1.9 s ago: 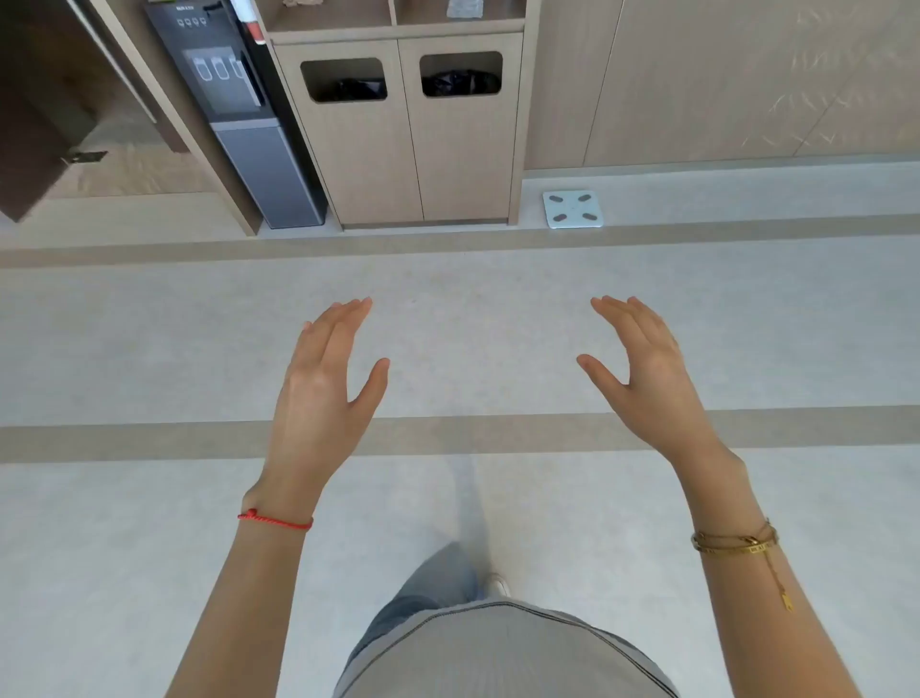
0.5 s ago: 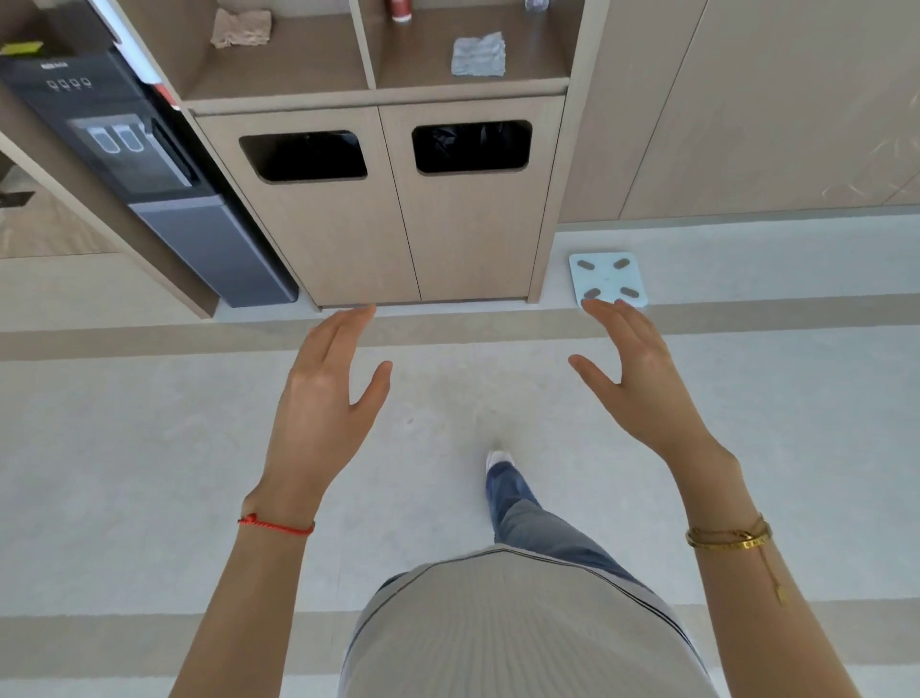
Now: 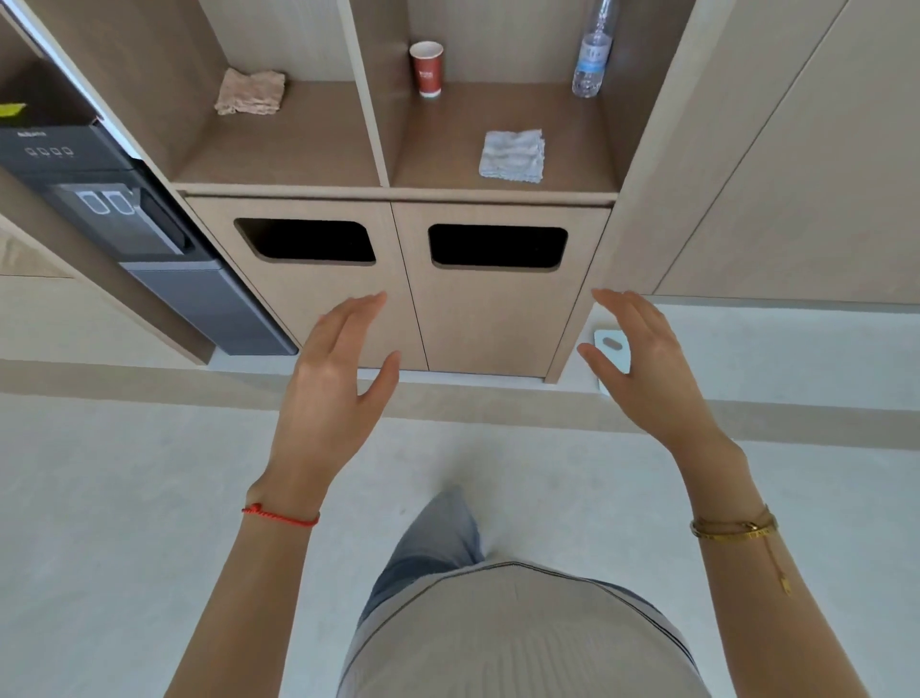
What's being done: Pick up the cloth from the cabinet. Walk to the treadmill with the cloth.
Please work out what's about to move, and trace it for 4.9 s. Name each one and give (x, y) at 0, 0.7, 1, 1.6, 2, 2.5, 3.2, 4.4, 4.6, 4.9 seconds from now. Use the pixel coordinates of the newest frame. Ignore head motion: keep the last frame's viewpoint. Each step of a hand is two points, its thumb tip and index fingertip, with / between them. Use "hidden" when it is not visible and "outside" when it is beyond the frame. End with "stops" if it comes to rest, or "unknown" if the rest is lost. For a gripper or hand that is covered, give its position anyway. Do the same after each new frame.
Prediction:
grey-white striped cloth: (512, 155) (512, 155) (512, 155) (509, 155) (535, 146) (575, 167) (603, 336) outside outside hidden
left hand: (391, 353)/(377, 297) (432, 148)/(430, 119) (458, 159)/(455, 139) (466, 178)/(462, 163) (468, 174)/(465, 161) (489, 167)/(495, 151) (545, 253)/(569, 244) outside outside unknown
right hand: (586, 345)/(598, 295) (534, 145)/(542, 123) (527, 143)/(546, 133) (518, 156)/(534, 153) (540, 143)/(560, 137) (580, 169)/(606, 164) (609, 346)/(639, 356) outside unknown

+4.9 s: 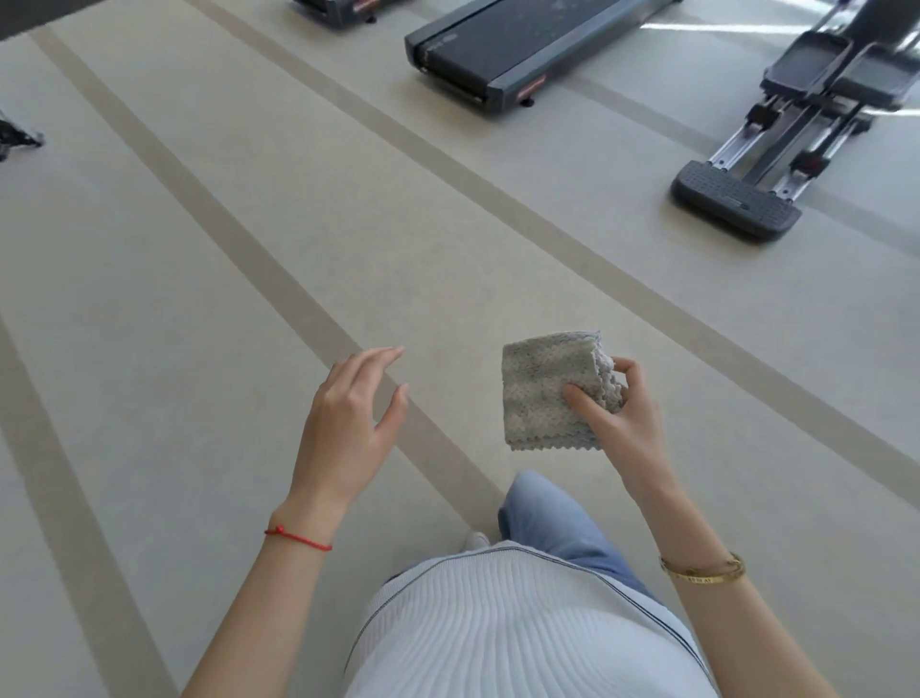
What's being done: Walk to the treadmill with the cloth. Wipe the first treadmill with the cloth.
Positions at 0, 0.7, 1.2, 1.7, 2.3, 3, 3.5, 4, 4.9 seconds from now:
grey-white striped cloth: (556, 390) (558, 88) (541, 9) outside outside outside outside (479, 12) (465, 38)
left hand: (397, 386)/(396, 352) (452, 81)/(452, 63) outside outside outside outside outside (471, 18)/(466, 16) (466, 60)/(460, 57)
right hand: (566, 389)/(592, 370) (564, 76)/(581, 67) outside outside outside outside outside (481, 9)/(479, 7) (460, 43)/(452, 39)

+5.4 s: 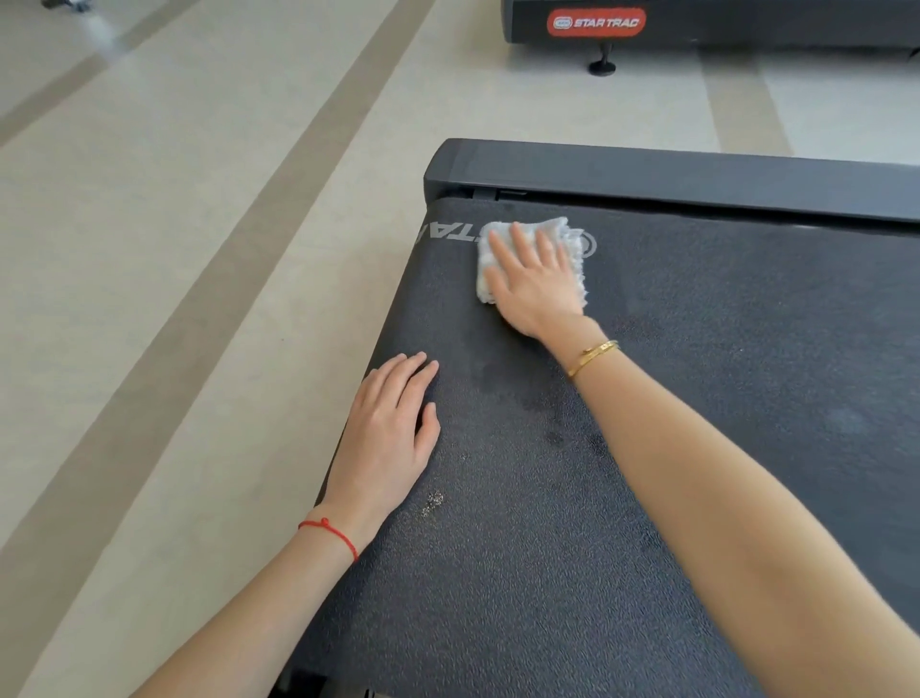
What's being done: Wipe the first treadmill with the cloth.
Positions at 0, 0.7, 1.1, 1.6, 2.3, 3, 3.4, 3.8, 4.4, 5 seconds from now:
grey-white striped cloth: (530, 263) (489, 262) (526, 234) (530, 233) (618, 286) (587, 232) (490, 229) (510, 338) (447, 446) (440, 330)
left hand: (425, 407)/(428, 368) (429, 407)/(430, 368) (431, 402)/(433, 367) (428, 403)/(432, 367) (427, 405)/(430, 368) (424, 404)/(429, 368) (427, 405)/(429, 368) (423, 409)/(428, 373) (365, 598)/(336, 531) (369, 597)/(339, 535)
right hand: (493, 264)/(495, 229) (448, 284)/(435, 241) (482, 247)/(485, 202) (489, 235)/(491, 200) (583, 299)/(584, 254) (550, 234)/(555, 202) (472, 238)/(463, 204) (496, 365)/(468, 326) (439, 475)/(406, 424) (407, 348)/(392, 307)

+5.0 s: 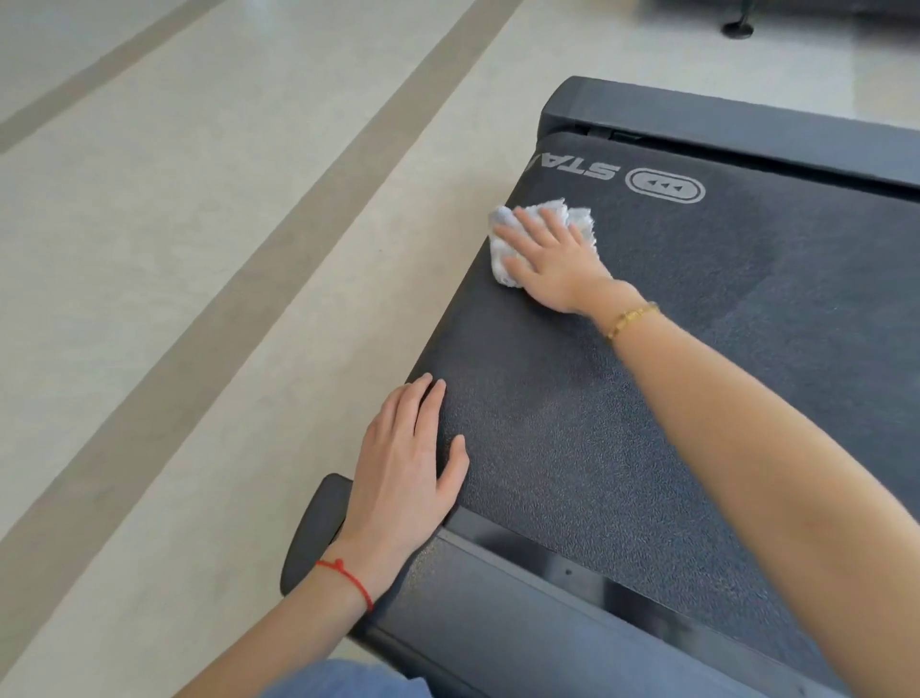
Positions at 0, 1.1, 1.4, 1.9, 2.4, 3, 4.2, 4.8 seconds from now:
grey-white striped cloth: (542, 245) (590, 368) (563, 479) (656, 413) (690, 454) (802, 300) (775, 238) (747, 419)
left hand: (454, 438)/(435, 389) (441, 436)/(431, 389) (449, 438)/(437, 388) (537, 368)/(537, 324) (608, 338)/(613, 299) (647, 315)/(639, 280) stops
right hand: (511, 254)/(502, 219) (568, 389)/(550, 337) (537, 518)/(510, 456) (620, 434)/(607, 377) (648, 473)/(642, 410) (752, 302)/(750, 261) (748, 242)/(728, 209) (729, 444)/(700, 383)

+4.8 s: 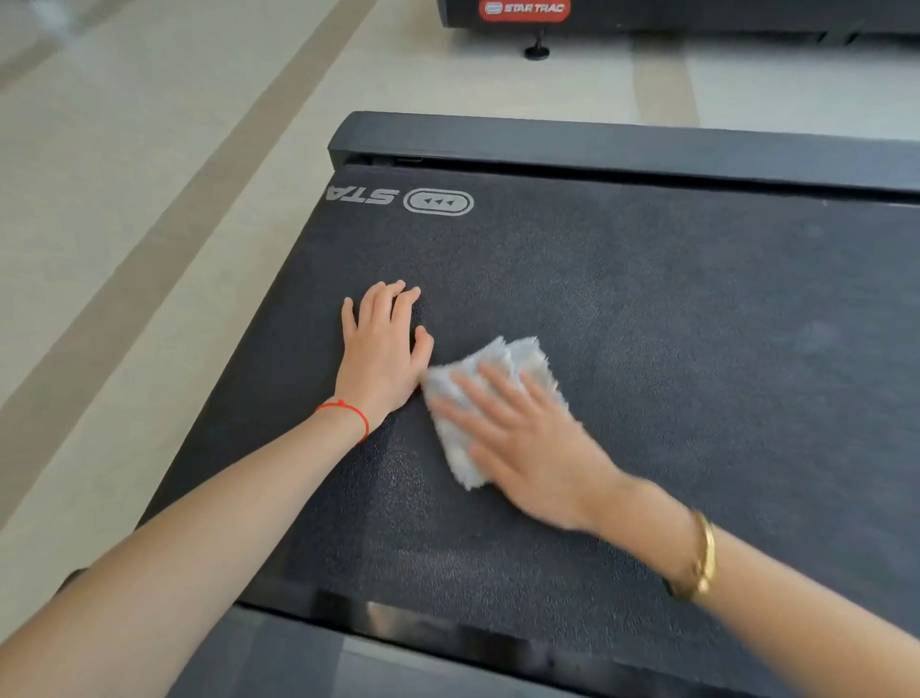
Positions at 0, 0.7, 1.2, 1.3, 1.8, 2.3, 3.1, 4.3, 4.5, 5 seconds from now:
grey-white striped cloth: (493, 406) (423, 538) (503, 489) (524, 462) (575, 425) (622, 320) (652, 217) (560, 434) (513, 554) (628, 443)
left hand: (417, 329)/(412, 292) (414, 327)/(409, 292) (416, 328)/(409, 291) (416, 328)/(409, 290) (446, 331)/(448, 293) (506, 319)/(505, 279) (507, 319)/(506, 280) (463, 371)/(467, 327) stops
right hand: (479, 433)/(451, 381) (410, 584)/(371, 526) (475, 522)/(450, 462) (506, 493)/(483, 433) (550, 449)/(533, 393) (596, 332)/(585, 287) (619, 223)/(616, 196) (533, 460)/(514, 402) (493, 597)/(459, 528) (589, 463)/(574, 407)

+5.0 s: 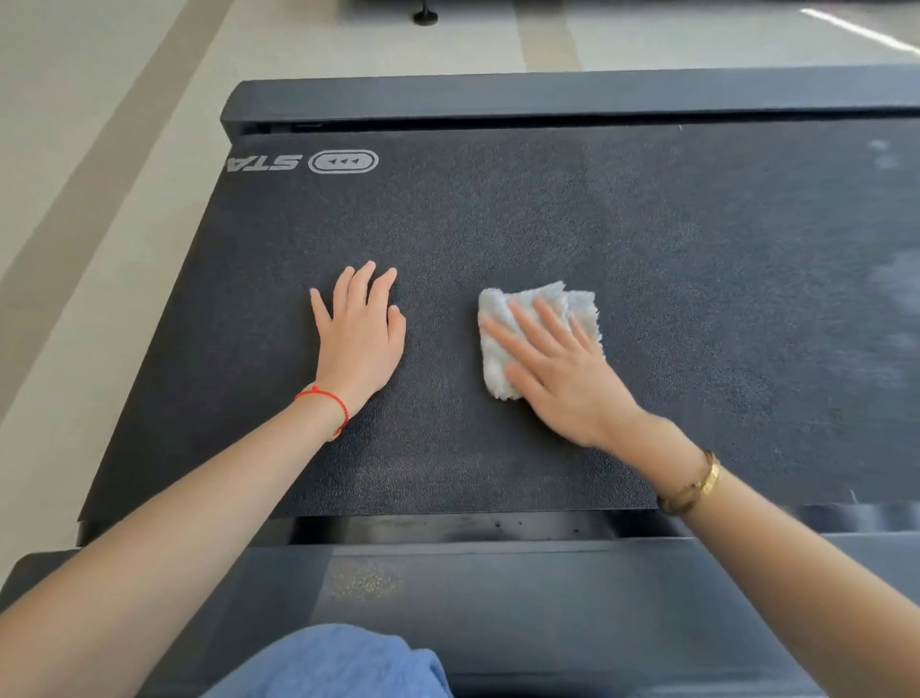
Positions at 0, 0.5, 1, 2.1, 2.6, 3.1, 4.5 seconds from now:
grey-white striped cloth: (539, 338) (601, 335) (624, 352) (626, 221) (556, 156) (577, 167) (630, 396)
left hand: (391, 305)/(385, 268) (475, 284)/(473, 242) (510, 279)/(503, 238) (521, 274)/(505, 239) (521, 274)/(503, 238) (521, 273)/(503, 242) (525, 303)/(519, 263)
right hand: (510, 362)/(491, 317) (574, 351)/(560, 305) (607, 381)/(585, 333) (609, 239)/(589, 204) (537, 171)/(521, 143) (555, 183)/(537, 154) (630, 423)/(593, 381)

